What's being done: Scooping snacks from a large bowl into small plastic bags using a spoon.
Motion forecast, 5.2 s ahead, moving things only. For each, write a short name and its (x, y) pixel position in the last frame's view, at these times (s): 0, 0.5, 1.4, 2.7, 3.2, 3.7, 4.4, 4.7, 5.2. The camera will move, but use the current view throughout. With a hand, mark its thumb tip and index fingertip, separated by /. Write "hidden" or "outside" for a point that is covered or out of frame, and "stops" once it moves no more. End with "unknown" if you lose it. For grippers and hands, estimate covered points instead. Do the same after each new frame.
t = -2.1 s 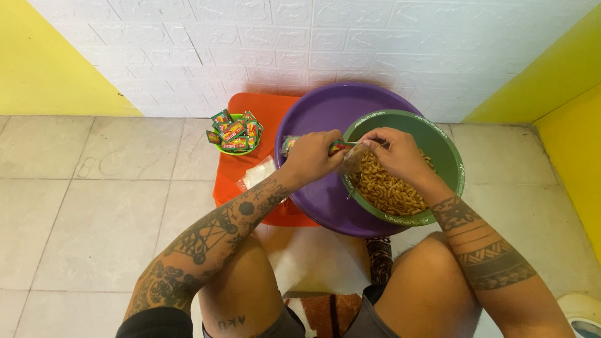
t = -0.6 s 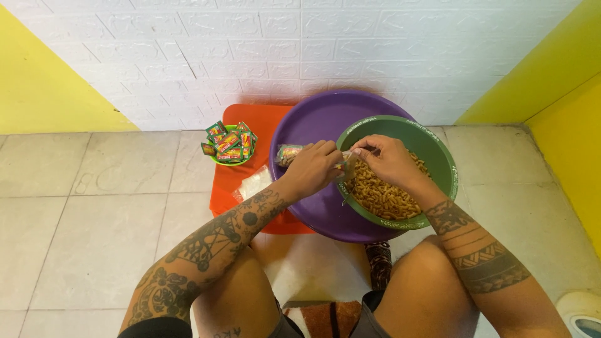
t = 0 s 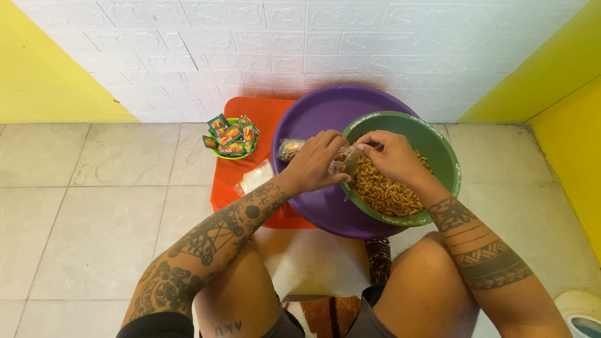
clear plastic snack bag: (346, 161) (345, 155) (342, 178) (243, 141) (273, 139) (280, 138) (307, 161) (307, 164) (300, 162)
metal spoon: (348, 192) (348, 192) (348, 192) (364, 194) (418, 146) (395, 169) (405, 174) (405, 168) (403, 175)
green and orange seasoning sachet: (343, 162) (342, 162) (336, 186) (245, 149) (270, 147) (279, 146) (302, 167) (304, 167) (295, 166)
left hand: (347, 180)/(347, 145) (354, 175)/(349, 144) (340, 200)/(347, 173) (258, 160)/(252, 141) (287, 163)/(287, 144) (289, 160)/(290, 137) (325, 192)/(328, 166) (322, 186)/(321, 167) (313, 184)/(311, 166)
right hand: (358, 143)/(356, 145) (360, 134)/(356, 136) (343, 157)/(344, 157) (366, 198)/(356, 191) (429, 141)/(424, 142) (391, 164)/(385, 164) (402, 165)/(397, 173) (413, 154)/(406, 163) (412, 163)/(407, 170)

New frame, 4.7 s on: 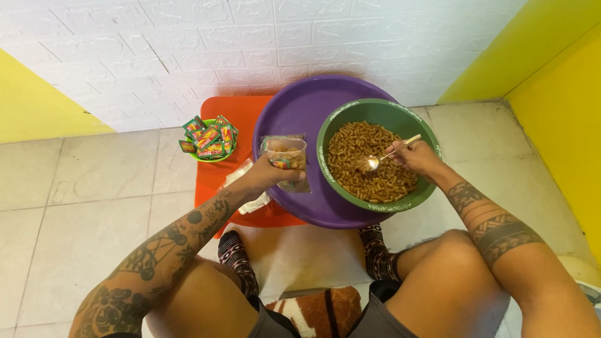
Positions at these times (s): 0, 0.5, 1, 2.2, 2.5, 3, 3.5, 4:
clear plastic snack bag: (287, 160) (281, 158) (291, 164) (317, 147) (314, 148) (320, 140) (322, 143) (335, 154)
metal spoon: (387, 155) (386, 162) (393, 152) (341, 143) (341, 130) (340, 126) (352, 117) (366, 129)
green and orange seasoning sachet: (285, 163) (276, 163) (286, 168) (311, 152) (309, 154) (315, 151) (321, 153) (324, 162)
left hand: (305, 181)/(302, 162) (296, 180)/(292, 162) (304, 187)/(303, 164) (333, 172)/(333, 156) (328, 171)/(329, 156) (340, 163)/(330, 142) (346, 163)/(331, 141) (340, 179)/(336, 149)
right hand: (393, 141)/(388, 150) (393, 150)/(389, 157) (403, 138)/(396, 146) (342, 138)/(336, 139) (354, 124)/(343, 121) (322, 158)/(324, 143) (329, 139)/(331, 132) (344, 129)/(348, 127)

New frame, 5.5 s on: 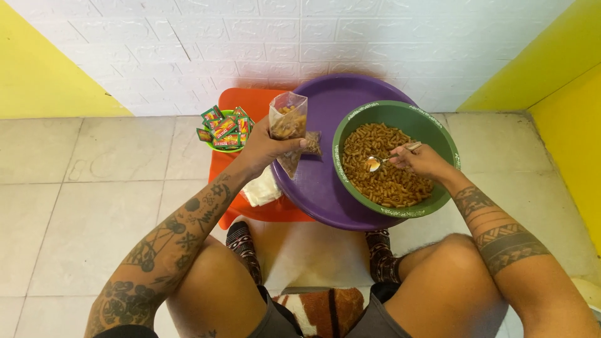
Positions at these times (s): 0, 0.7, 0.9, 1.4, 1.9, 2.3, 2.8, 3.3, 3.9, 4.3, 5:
clear plastic snack bag: (287, 130) (318, 146) (324, 148) (327, 142) (329, 139) (325, 142) (313, 140) (318, 142) (321, 155) (334, 158) (324, 139)
metal spoon: (388, 158) (416, 130) (402, 127) (366, 122) (358, 126) (369, 119) (396, 157) (393, 162) (410, 142) (377, 135) (366, 112)
green and orange seasoning sachet: (285, 112) (307, 147) (312, 150) (315, 147) (314, 142) (313, 145) (300, 143) (304, 146) (309, 157) (320, 159) (311, 143)
left hand: (307, 147)/(299, 119) (325, 166)/(319, 142) (328, 170)/(324, 144) (338, 163)/(330, 140) (339, 161)/(330, 136) (340, 166)/(329, 139) (325, 160)/(314, 136) (327, 164)/(318, 138) (326, 174)/(321, 144) (339, 181)/(334, 156) (343, 162)/(332, 132)
right hand: (397, 147)/(392, 155) (439, 115)/(420, 124) (433, 110)/(411, 120) (391, 115)/(372, 115) (377, 124)/(361, 123) (402, 111)/(381, 116) (411, 147)/(404, 153) (406, 151)/(399, 156) (434, 126)/(418, 133) (397, 120)/(381, 128) (393, 115)/(376, 112)

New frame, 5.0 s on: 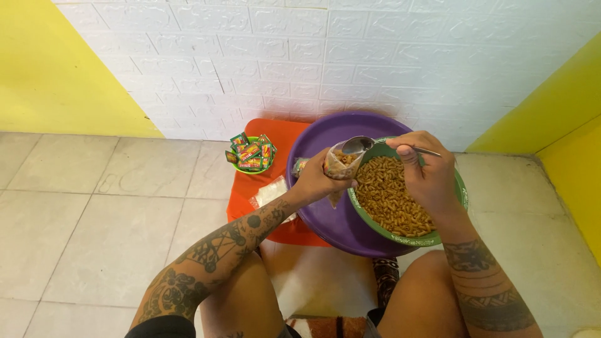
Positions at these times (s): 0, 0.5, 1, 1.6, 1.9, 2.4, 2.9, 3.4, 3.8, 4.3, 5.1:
clear plastic snack bag: (341, 165) (340, 162) (344, 162) (337, 160) (327, 161) (327, 163) (336, 179) (347, 175) (352, 168) (350, 164) (345, 163)
metal spoon: (380, 142) (380, 142) (381, 142) (399, 154) (397, 189) (413, 188) (419, 166) (394, 145) (382, 152) (383, 145) (382, 140)
green and orange seasoning sachet: (329, 168) (328, 165) (331, 165) (324, 163) (315, 166) (315, 166) (325, 179) (338, 179) (339, 171) (336, 166) (332, 165)
left hand: (357, 186)/(348, 159) (354, 181)/(345, 159) (358, 182)/(348, 158) (351, 179)/(341, 155) (344, 182)/(336, 157) (343, 186)/(336, 161) (342, 200)/(339, 174) (359, 196)/(357, 170) (361, 190)/(355, 169) (362, 184)/(355, 159) (357, 181)/(349, 156)
right hand: (403, 145)/(389, 142) (399, 145)/(388, 144) (402, 140)/(389, 142) (415, 143)/(404, 152) (403, 181)/(398, 184) (427, 174)/(417, 183) (445, 151)/(429, 157) (423, 140)/(404, 141) (405, 146)/(388, 150) (413, 145)/(394, 145) (420, 136)/(397, 138)

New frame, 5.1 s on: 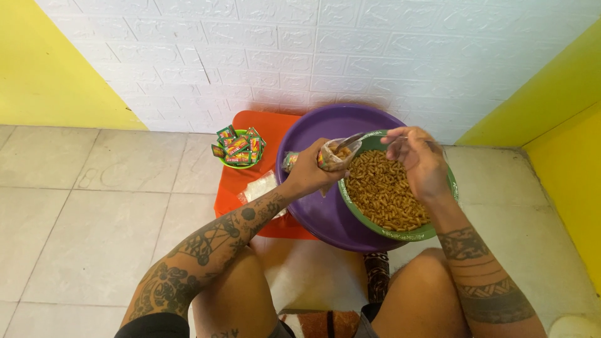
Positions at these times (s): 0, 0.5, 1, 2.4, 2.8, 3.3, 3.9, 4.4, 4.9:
clear plastic snack bag: (336, 158) (292, 137) (258, 151) (317, 172) (317, 173) (319, 175) (323, 177) (317, 174) (314, 172)
metal spoon: (374, 134) (402, 181) (408, 193) (390, 196) (397, 187) (402, 186) (379, 199) (372, 195) (376, 194)
green and orange seasoning sachet: (322, 161) hidden hidden (306, 174) (306, 175) (307, 176) (312, 178) (305, 175) (302, 174)
left hand: (348, 177)/(340, 151) (312, 149)/(297, 130) (279, 161)/(262, 144) (325, 189)/(320, 164) (326, 193)/(321, 167) (328, 194)/(323, 169) (330, 195)/(327, 170) (326, 191)/(322, 164) (322, 191)/(317, 167)
right hand: (413, 131)/(389, 133) (413, 167)/(408, 175) (423, 180)/(415, 189) (398, 182)/(391, 192) (409, 169)/(400, 180) (413, 170)/(405, 180) (371, 203)/(381, 208) (369, 183)/(369, 188) (373, 201)/(374, 188)

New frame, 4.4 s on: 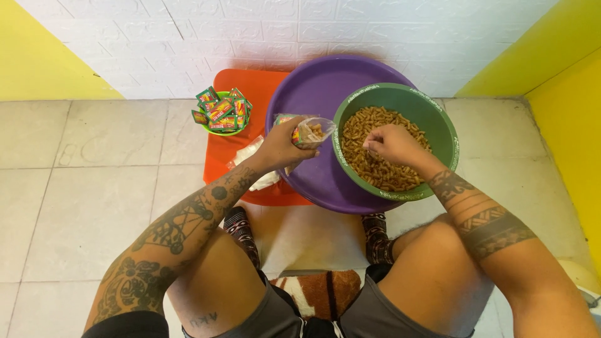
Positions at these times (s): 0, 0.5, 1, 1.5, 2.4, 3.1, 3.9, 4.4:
clear plastic snack bag: (310, 135) (307, 134) (313, 133) (317, 133) (309, 135) (328, 142) (339, 128) (338, 128)
metal spoon: (370, 155) (373, 153) (391, 155) (385, 147) (385, 139) (378, 117) (378, 113) (368, 116)
green and orange seasoning sachet: (297, 137) (294, 136) (300, 135) (304, 135) (296, 135) (316, 143) (324, 133) (323, 131)
left hand: (321, 154)/(315, 124) (317, 153)/(310, 127) (322, 152)/(317, 125) (324, 153)/(320, 121) (320, 153)/(314, 127) (339, 164)/(333, 139) (350, 144)/(343, 118) (349, 150)/(342, 122)
right hand: (366, 142)/(366, 147) (371, 161)/(372, 148) (409, 162)/(410, 154) (407, 156)/(413, 155) (404, 121)/(396, 127) (406, 97)/(396, 107) (398, 107)/(387, 105) (381, 116)/(374, 115)

